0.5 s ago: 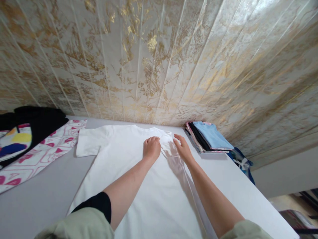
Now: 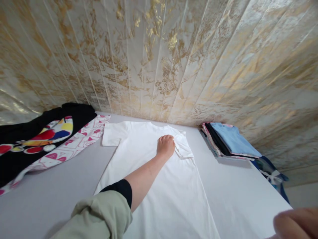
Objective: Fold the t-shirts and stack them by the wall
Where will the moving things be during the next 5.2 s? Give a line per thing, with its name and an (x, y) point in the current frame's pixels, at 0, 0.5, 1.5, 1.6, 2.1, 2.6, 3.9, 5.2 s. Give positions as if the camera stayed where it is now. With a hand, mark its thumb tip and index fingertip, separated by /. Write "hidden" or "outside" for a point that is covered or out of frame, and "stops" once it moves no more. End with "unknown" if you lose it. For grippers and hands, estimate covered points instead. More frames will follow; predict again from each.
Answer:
white t-shirt: (152, 173) (150, 168) (154, 161) (154, 161) (153, 160) (151, 160) (151, 158) (149, 180)
left hand: (173, 142)/(174, 140) (173, 142)/(175, 139) (180, 147)/(184, 146) (185, 152)/(187, 152) (190, 160)/(191, 156) (194, 168)/(194, 156) (174, 145)/(174, 138) (156, 170)/(156, 155)

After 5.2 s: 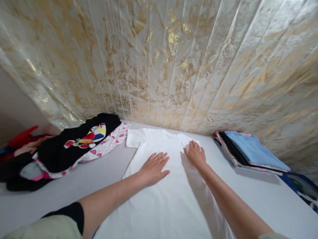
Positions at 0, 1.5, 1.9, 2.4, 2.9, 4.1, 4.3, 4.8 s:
white t-shirt: (163, 181) (158, 178) (159, 178) (159, 178) (159, 178) (161, 173) stops
left hand: (169, 171)/(170, 159) (127, 144)/(127, 143) (130, 142)/(127, 145) (129, 139)/(125, 139) (136, 137)/(136, 135) (145, 131)/(147, 132) (145, 130)/(147, 131) (147, 138)/(149, 136)
right hand: (184, 148)/(188, 142) (143, 148)/(139, 146) (141, 151)/(137, 150) (140, 150)/(141, 141) (140, 149)/(142, 141) (160, 141)/(159, 133) (161, 141)/(157, 135) (162, 140)/(159, 137)

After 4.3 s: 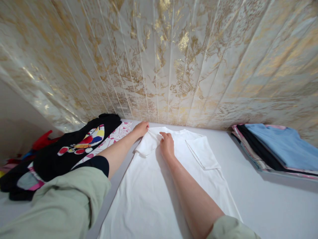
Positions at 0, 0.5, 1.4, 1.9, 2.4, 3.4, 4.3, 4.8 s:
white t-shirt: (166, 176) (166, 175) (164, 176) (165, 180) (164, 181) (164, 181) (163, 180) (163, 184)
left hand: (146, 129)/(149, 129) (148, 137)/(150, 136) (152, 140)/(154, 133) (153, 141)/(155, 135) (157, 145)/(163, 139) (137, 152)/(137, 148) (133, 152)/(137, 151) (135, 152)/(138, 151)
right hand: (164, 140)/(160, 133) (165, 139)/(162, 136) (155, 143)/(157, 135) (172, 151)/(173, 142) (171, 153)/(173, 143) (172, 153)/(173, 144) (172, 153)/(173, 144) (146, 159)/(146, 155)

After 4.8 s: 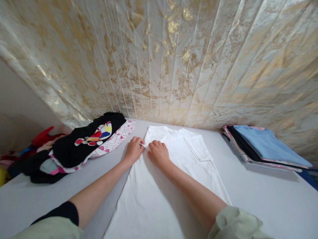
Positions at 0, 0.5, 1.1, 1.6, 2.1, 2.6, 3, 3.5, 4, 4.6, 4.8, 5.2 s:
white t-shirt: (165, 173) (165, 172) (165, 169) (164, 168) (166, 167) (166, 167) (166, 171) (166, 172) (166, 172) (167, 171) (167, 171) (173, 171)
left hand: (141, 146)/(143, 145) (140, 146)/(144, 144) (141, 146)/(145, 144) (144, 146)/(148, 147) (151, 138)/(155, 136) (162, 135)/(159, 129) (159, 134)/(160, 130) (161, 136)/(159, 130) (143, 142)/(140, 143) (145, 142)/(142, 140) (147, 142)/(145, 141) (164, 144)/(165, 141)
right hand: (151, 151)/(151, 148) (157, 146)/(154, 144) (150, 137)/(150, 131) (148, 135)/(150, 128) (193, 143)/(194, 137) (192, 140)/(195, 135) (192, 146)/(195, 140) (192, 146)/(195, 140) (181, 143)/(181, 137) (152, 147)/(153, 140) (157, 143)/(155, 139) (166, 136)/(167, 132)

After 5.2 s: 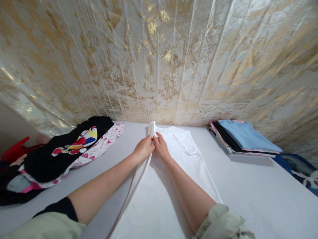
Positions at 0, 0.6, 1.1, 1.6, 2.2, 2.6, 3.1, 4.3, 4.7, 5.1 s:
white t-shirt: (164, 171) (166, 171) (167, 171) (169, 172) (169, 171) (169, 172) (169, 174) (170, 165) stops
left hand: (154, 145)/(155, 142) (158, 149)/(160, 144) (160, 183)/(154, 184) (158, 182)/(157, 185) (155, 175)/(150, 161) (165, 184)/(160, 166) (166, 237)/(162, 199) (162, 146)/(157, 138) stops
right hand: (155, 137)/(156, 132) (161, 141)/(156, 139) (159, 141)/(156, 141) (159, 145)/(156, 140) (162, 144)/(157, 139) (162, 143)/(158, 141) (163, 143)/(159, 139) (192, 141)/(193, 136) (194, 144)/(195, 148) (190, 144)/(192, 146)

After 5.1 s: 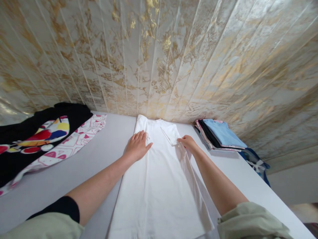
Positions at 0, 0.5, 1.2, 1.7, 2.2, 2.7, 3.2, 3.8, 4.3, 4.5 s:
white t-shirt: (159, 162) (153, 161) (150, 163) (150, 162) (150, 162) (148, 162) (150, 166) (152, 168) stops
left hand: (151, 143)/(146, 134) (150, 143)/(146, 134) (148, 142)/(146, 134) (147, 145)/(154, 139) (147, 144)/(154, 140) (147, 144)/(153, 139) (141, 170)/(144, 165) outside (145, 236)/outside (143, 238)/outside
right hand: (178, 140)/(180, 142) (164, 136)/(163, 132) (152, 140)/(152, 138) (174, 175)/(173, 176) (181, 199)/(183, 202) (169, 222)/(164, 221) outside/(167, 234) (169, 238)/(167, 238) (163, 237)/outside (161, 237)/(159, 238)

